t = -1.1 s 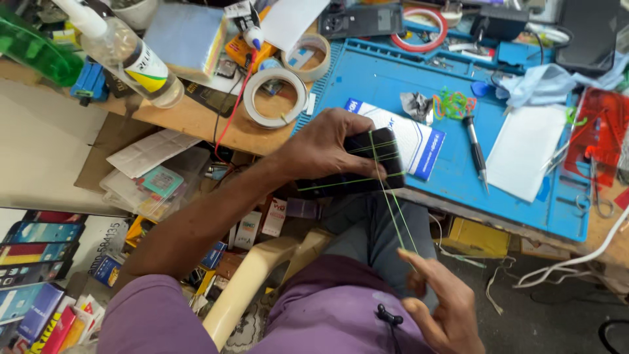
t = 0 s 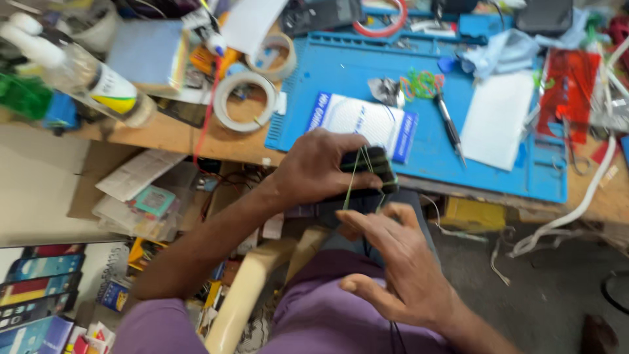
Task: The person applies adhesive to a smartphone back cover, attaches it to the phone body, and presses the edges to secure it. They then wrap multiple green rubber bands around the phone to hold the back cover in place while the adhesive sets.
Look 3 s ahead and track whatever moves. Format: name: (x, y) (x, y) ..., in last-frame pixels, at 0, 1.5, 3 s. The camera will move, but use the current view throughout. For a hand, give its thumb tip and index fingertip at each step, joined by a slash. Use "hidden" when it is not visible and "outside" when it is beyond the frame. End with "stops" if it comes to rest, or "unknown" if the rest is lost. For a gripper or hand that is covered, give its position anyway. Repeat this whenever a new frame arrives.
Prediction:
black smartphone: (352, 175) (347, 191) (385, 195)
green rubber band: (354, 179) (367, 169) (374, 150)
left hand: (373, 191)/(362, 168) (370, 182)/(370, 168) (347, 160)/(353, 138)
right hand: (354, 276)/(355, 207) (390, 202)/(401, 190) (423, 193)/(402, 171)

